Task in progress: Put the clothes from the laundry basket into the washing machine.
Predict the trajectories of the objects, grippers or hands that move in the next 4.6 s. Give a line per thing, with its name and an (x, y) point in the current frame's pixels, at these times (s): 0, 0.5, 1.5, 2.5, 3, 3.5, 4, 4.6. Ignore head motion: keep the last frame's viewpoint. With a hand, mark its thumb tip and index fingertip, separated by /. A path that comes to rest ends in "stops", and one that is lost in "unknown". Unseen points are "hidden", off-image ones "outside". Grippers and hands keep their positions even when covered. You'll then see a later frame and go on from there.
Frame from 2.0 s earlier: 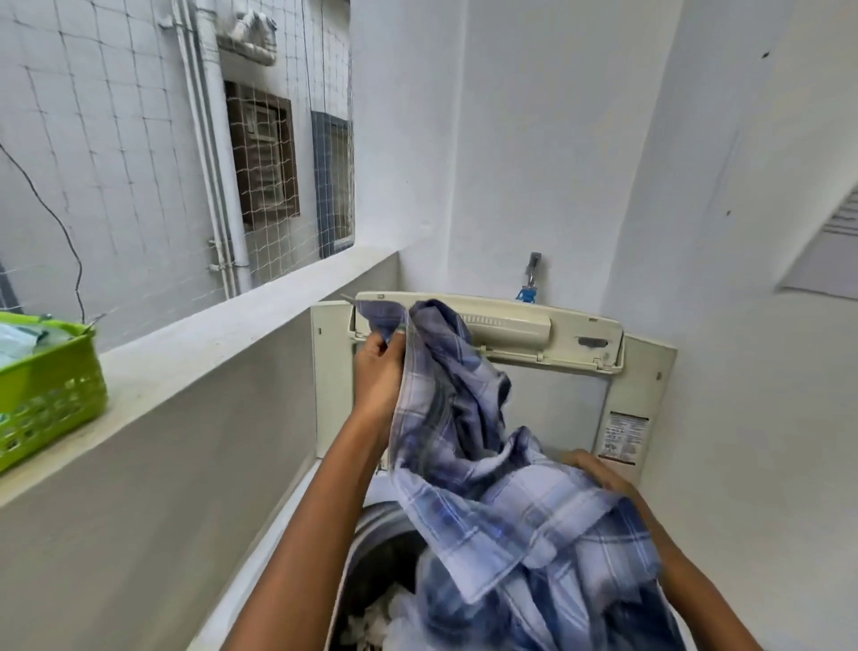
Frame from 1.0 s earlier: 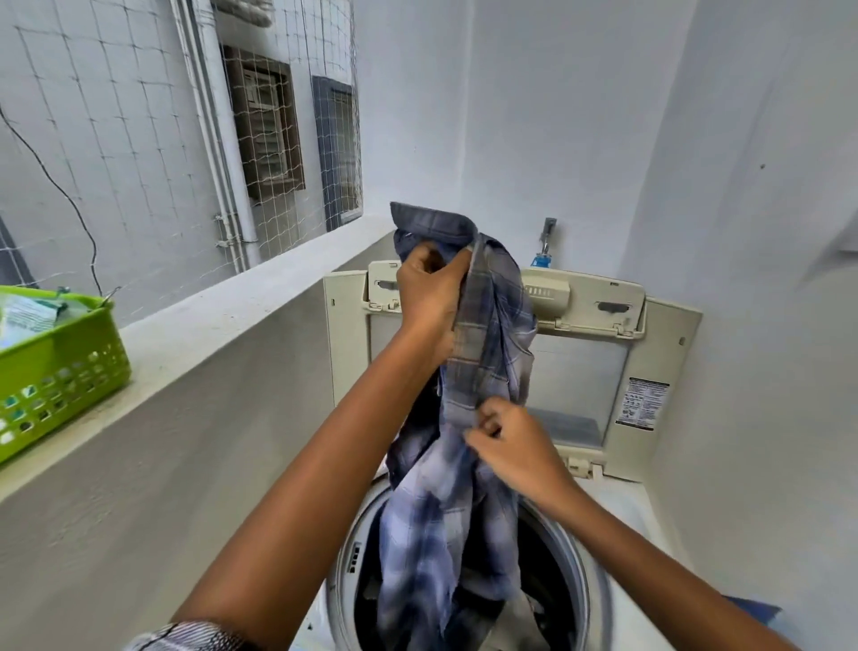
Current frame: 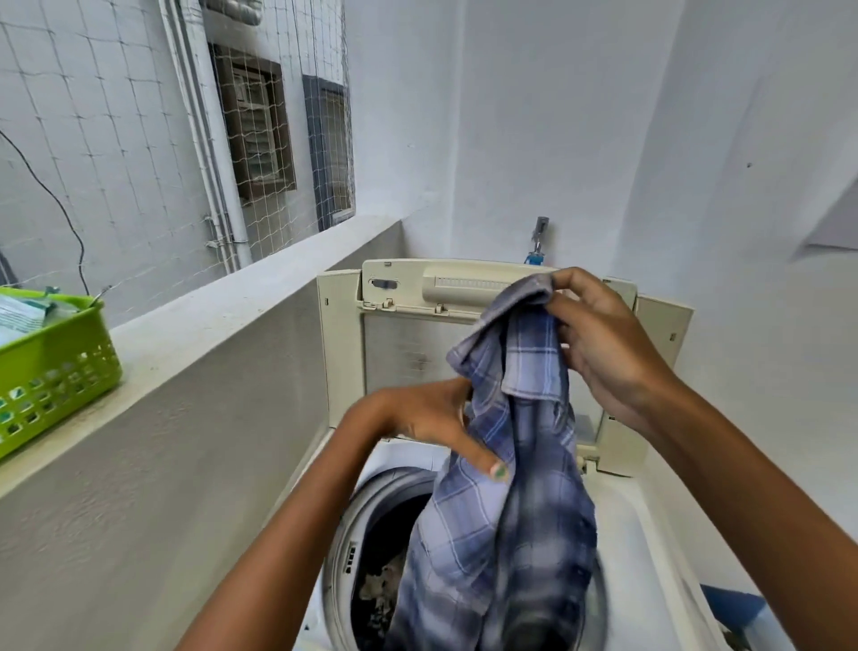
blue plaid shirt: (509, 483) (484, 451) (438, 591) stops
left hand: (504, 475)/(508, 400) (460, 365)/(470, 341) (494, 584)/(497, 582) outside outside outside outside outside
right hand: (534, 291)/(529, 292) (578, 269)/(568, 271) (541, 593)/(523, 575) outside outside outside outside outside

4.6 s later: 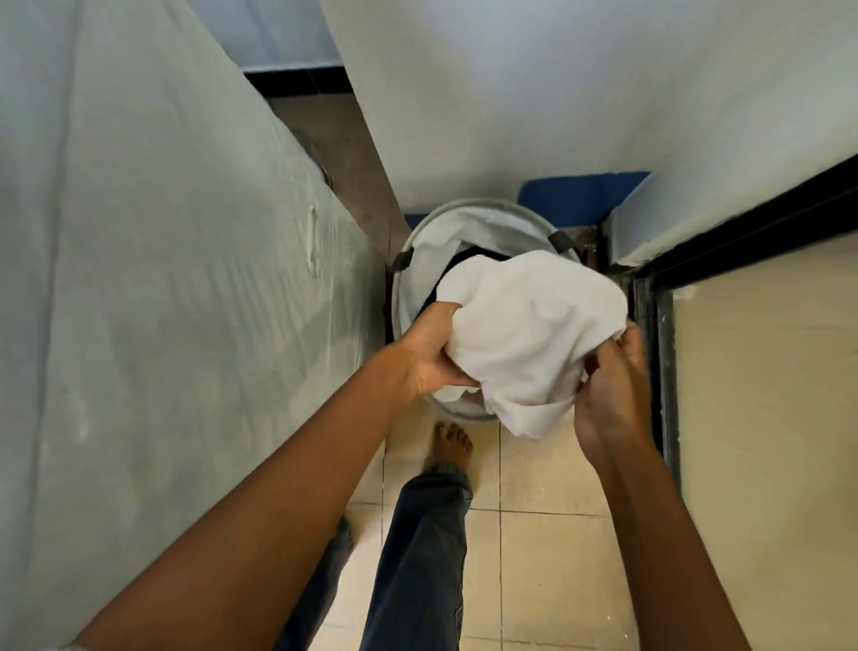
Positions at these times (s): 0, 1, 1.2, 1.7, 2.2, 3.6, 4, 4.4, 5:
white T-shirt: (534, 336) hidden hidden hidden hidden hidden hidden hidden outside

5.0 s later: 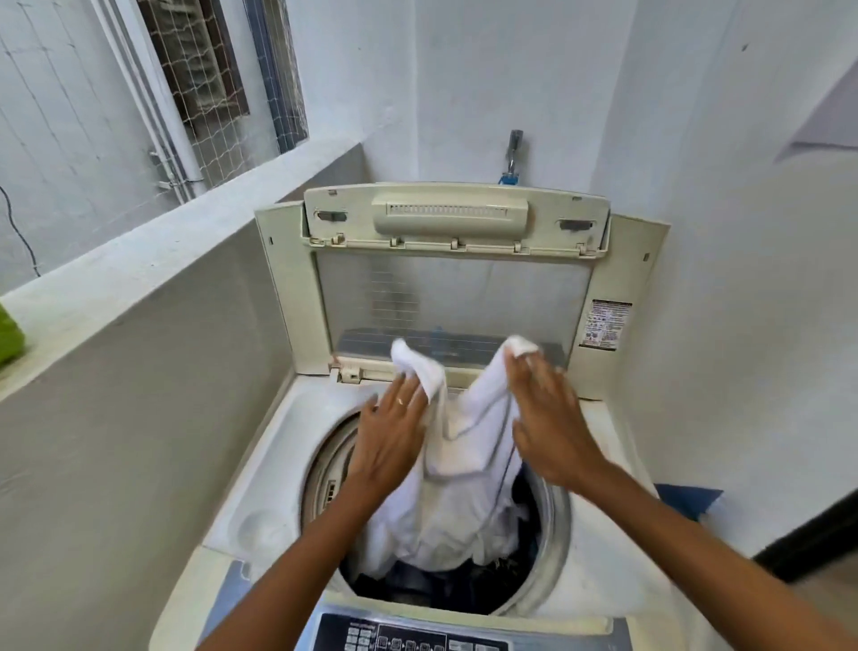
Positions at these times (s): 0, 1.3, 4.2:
white T-shirt: (449, 477) (427, 528) (427, 528)
white T-shirt: (708, 628) (708, 628) (776, 545)
left hand: (419, 420)/(421, 381) outside (683, 507)/(712, 525)
right hand: (527, 420)/(508, 346) outside (849, 527)/(796, 520)

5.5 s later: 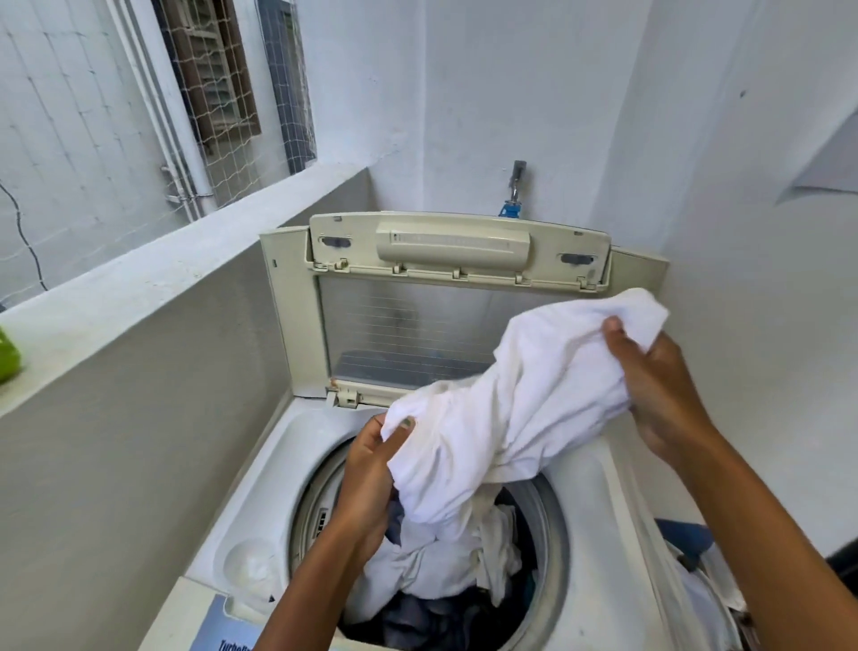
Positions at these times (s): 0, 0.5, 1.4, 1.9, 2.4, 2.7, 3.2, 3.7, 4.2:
white T-shirt: (516, 403) (528, 415) (535, 392) (451, 379) (443, 558) stops
left hand: (416, 421)/(422, 422) (485, 466)/(481, 434) (298, 243)/(304, 246) (284, 172)/(306, 161) (404, 569)/(402, 520) (451, 555)/(450, 523) (742, 640)/(747, 613) outside outside
right hand: (605, 315)/(595, 310) (632, 209)/(617, 196) (740, 203)/(767, 193) (692, 219)/(685, 238) (513, 588)/(505, 550) (542, 550)/(525, 539) (762, 634)/(742, 616) outside outside

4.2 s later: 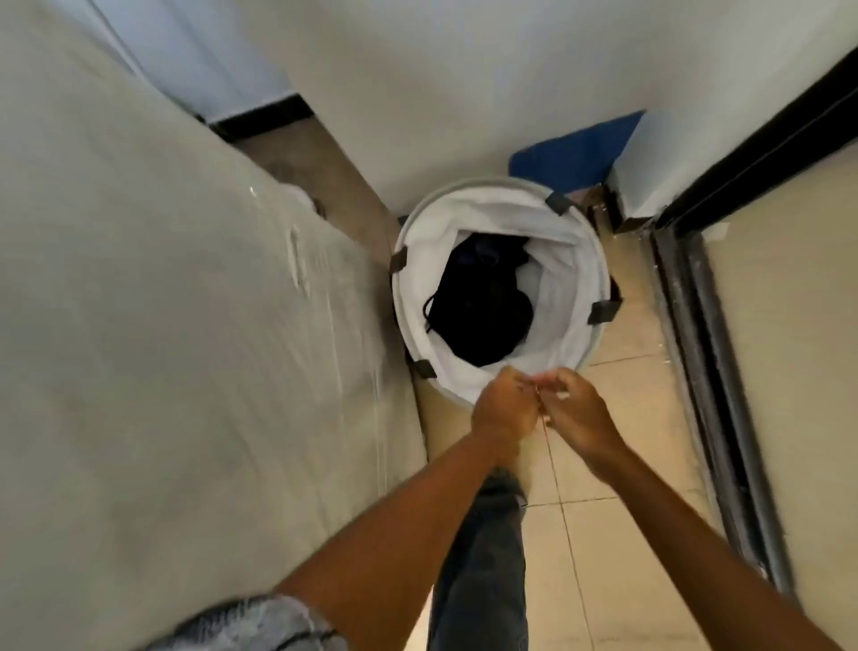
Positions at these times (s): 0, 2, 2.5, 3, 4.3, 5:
black drawstring pants: (480, 301) (500, 359) hidden hidden hidden hidden
right hand: (536, 389)/(527, 386) (495, 368)/(507, 302) unknown

